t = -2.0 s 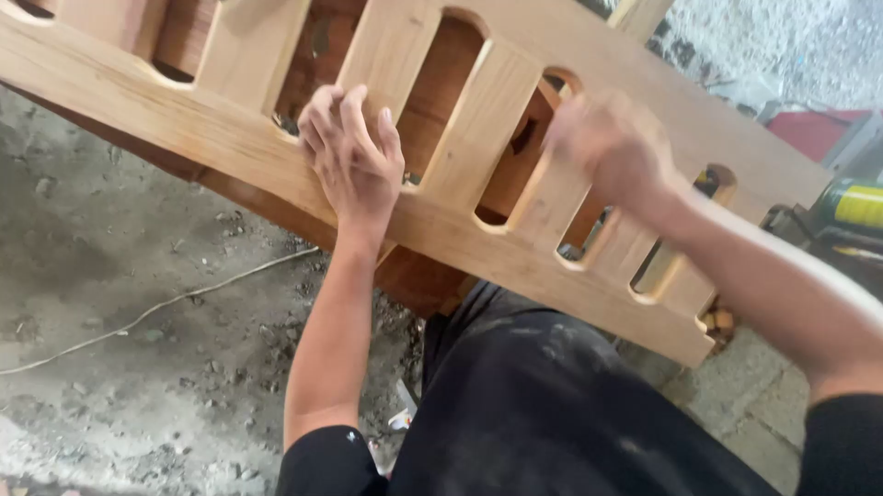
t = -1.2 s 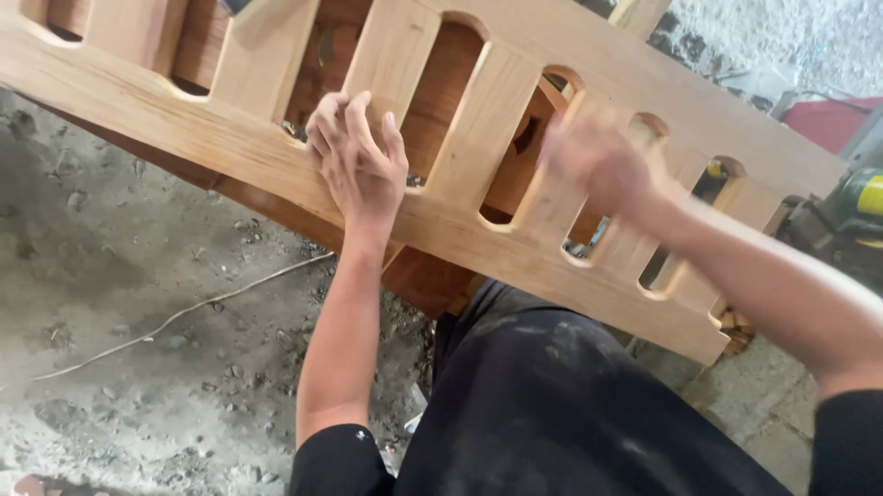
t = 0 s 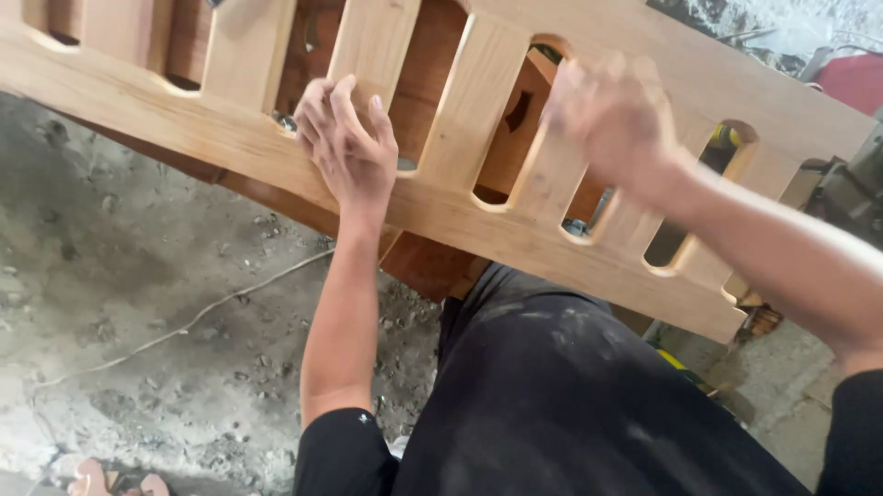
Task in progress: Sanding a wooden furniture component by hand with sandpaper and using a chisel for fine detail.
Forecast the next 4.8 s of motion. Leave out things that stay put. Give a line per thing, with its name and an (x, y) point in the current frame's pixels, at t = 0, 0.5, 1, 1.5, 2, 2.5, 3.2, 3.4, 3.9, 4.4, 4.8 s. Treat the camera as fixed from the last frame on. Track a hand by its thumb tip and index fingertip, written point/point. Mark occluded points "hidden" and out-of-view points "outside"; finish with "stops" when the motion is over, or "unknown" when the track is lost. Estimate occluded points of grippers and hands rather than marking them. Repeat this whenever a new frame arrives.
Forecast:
reddish-brown sandpaper piece: (557, 99) (568, 94) (749, 41) (724, 246) (702, 158) (652, 88) (635, 153) (665, 82) (617, 155) (696, 87) (692, 107)
left hand: (375, 101)/(349, 80) (378, 102)/(354, 80) (584, 210)/(560, 154) (591, 196)/(577, 138) (569, 189)/(560, 161) (543, 87)/(514, 47) (532, 84)/(507, 37) (521, 90)/(496, 45) (525, 97)/(499, 48) (560, 116)/(557, 64) (672, 108)/(702, 94)
right hand: (557, 106)/(557, 95) (554, 132)/(544, 128) (757, 67)/(764, 39) (725, 249)/(731, 237) (702, 166)/(715, 141) (656, 99)/(657, 81) (652, 137)/(668, 97) (660, 109)/(677, 82) (621, 167)/(628, 140) (699, 87)/(701, 75) (735, 155)/(746, 143)

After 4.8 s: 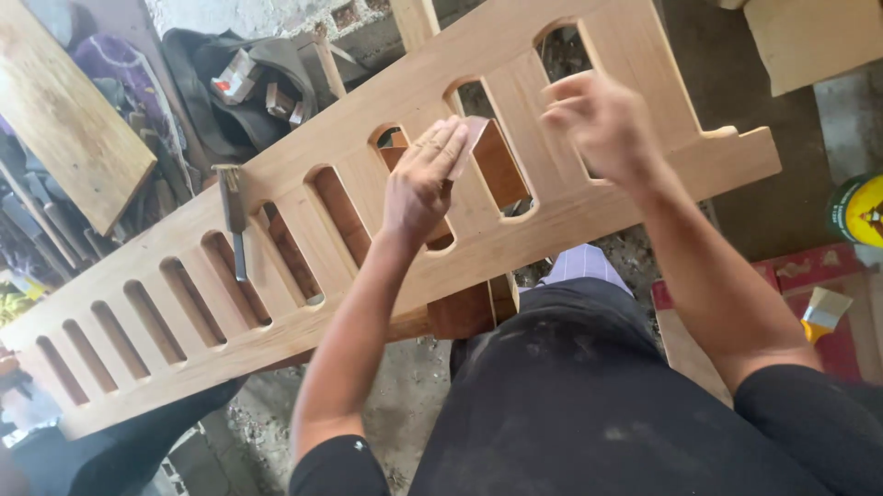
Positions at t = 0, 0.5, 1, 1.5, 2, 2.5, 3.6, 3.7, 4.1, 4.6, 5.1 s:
reddish-brown sandpaper piece: (468, 141) (483, 159) (496, 196) (489, 184) (455, 139) (474, 221) (498, 195) (471, 194) (462, 170) (449, 194) (413, 145)
left hand: (454, 158)/(463, 128) (470, 177)/(488, 158) (459, 206)/(506, 198) (458, 212)/(500, 188) (441, 161)/(459, 139) (484, 238)/(480, 204) (494, 200)/(495, 192) (481, 205)/(487, 194) (360, 204)/(342, 201) (351, 204)/(334, 200) (353, 203)/(336, 198)
right hand: (553, 113)/(555, 93) (646, 117)/(651, 117) (641, 122)/(647, 121) (637, 131)/(639, 127) (632, 134)/(632, 130) (636, 140)/(637, 134) (504, 228)/(500, 158) (486, 213)/(470, 177) (474, 222)/(452, 210) (455, 226)/(430, 213) (414, 167)/(396, 153)

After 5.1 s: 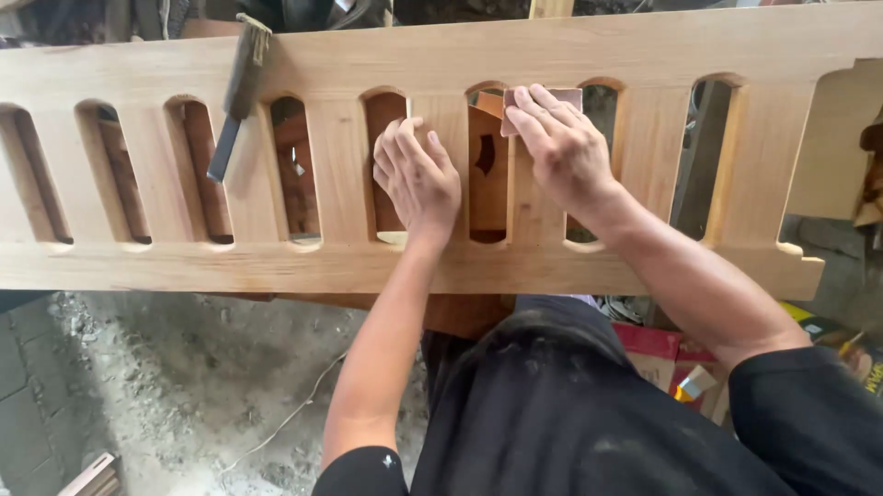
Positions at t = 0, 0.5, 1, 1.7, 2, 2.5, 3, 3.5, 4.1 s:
reddish-brown sandpaper piece: (542, 109) (551, 181) (554, 140) (569, 202) (583, 121) (567, 241) (570, 269) (557, 224) (537, 256)
right hand: (529, 133)/(516, 108) (533, 196)/(524, 184) (538, 171)/(525, 144) (556, 193)/(546, 167) (599, 144)/(581, 122) (552, 253)/(538, 237) (555, 285)/(541, 261) (538, 251)/(525, 218) (522, 275)/(507, 254)

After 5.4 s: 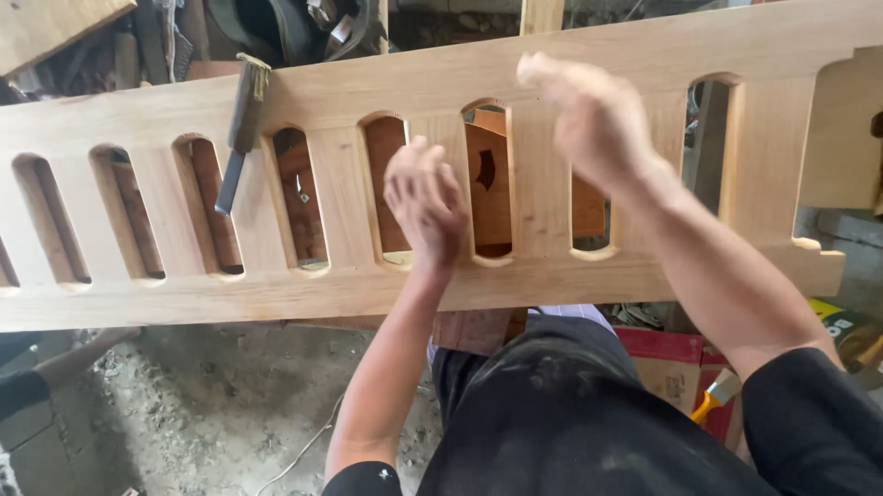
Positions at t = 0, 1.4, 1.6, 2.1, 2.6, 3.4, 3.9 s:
reddish-brown sandpaper piece: (538, 74) (548, 218) (551, 154) (545, 180) (530, 99) (522, 149) (533, 141)
left hand: (445, 167)/(436, 149) (458, 223)/(448, 197) (457, 220)/(447, 195) (455, 219)/(445, 193) (457, 216)/(445, 191) (455, 209)/(443, 184) (450, 212)/(437, 188)
right hand: (557, 86)/(524, 73) (550, 245)/(537, 215) (546, 176)/(540, 149) (542, 210)/(538, 172) (525, 121)/(521, 94) (525, 168)/(514, 141) (532, 174)/(525, 146)

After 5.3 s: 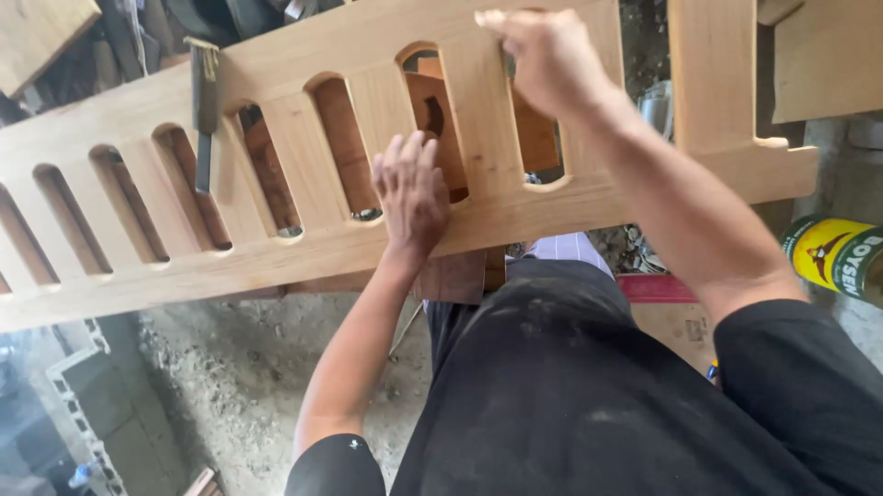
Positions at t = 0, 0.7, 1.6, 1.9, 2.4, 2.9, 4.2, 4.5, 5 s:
reddish-brown sandpaper piece: (497, 28) (652, 181) (462, 118) (431, 79) (457, 187) (459, 113) (466, 132) (438, 214) outside
left hand: (431, 167)/(419, 139) (501, 146)/(533, 123) (404, 191)/(394, 167) (401, 191)/(390, 165) (395, 192)/(384, 164) (366, 210)/(350, 186) (435, 209)/(421, 182) (413, 229)/(394, 208) (476, 186)/(427, 164)
right hand: (517, 43)/(485, 16) (661, 176)/(650, 157) (473, 155)/(454, 116) (446, 103)/(430, 75) (463, 203)/(449, 182) (499, 106)/(446, 125) (491, 148)/(456, 137) (460, 203)/(431, 198) outside

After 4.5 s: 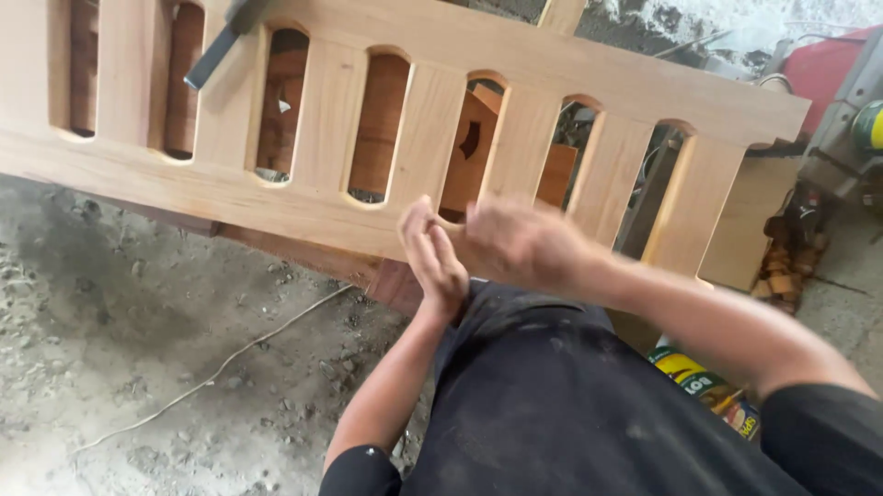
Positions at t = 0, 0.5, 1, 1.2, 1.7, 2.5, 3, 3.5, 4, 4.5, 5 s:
reddish-brown sandpaper piece: (477, 220) (579, 18) (686, 217) (672, 252) (672, 248) (578, 93) (552, 169) (564, 79) (529, 213) (536, 192) (486, 173)
dark-handled chisel: (232, 28) (232, 28) (232, 28) (232, 28) (232, 28) (232, 28) (232, 28) (232, 28) (232, 28) (232, 28) outside
left hand: (443, 223)/(436, 196) (512, 211)/(481, 171) (552, 209)/(526, 129) (562, 185)/(547, 114) (589, 92)/(553, 66) (515, 145)/(516, 139) (517, 141)/(516, 135) (514, 144)/(512, 136) (505, 130)/(515, 116) (457, 196)/(482, 185) (246, 38)/(244, 3)
right hand: (501, 220)/(480, 204) (602, 38)/(592, 31) (694, 214)/(690, 203) (678, 250)/(673, 241) (679, 245)/(677, 235) (565, 148)/(566, 109) (560, 136)/(562, 118) (568, 98)/(565, 68) (543, 226)/(521, 206) (554, 214)/(532, 191) (488, 182)/(496, 148)

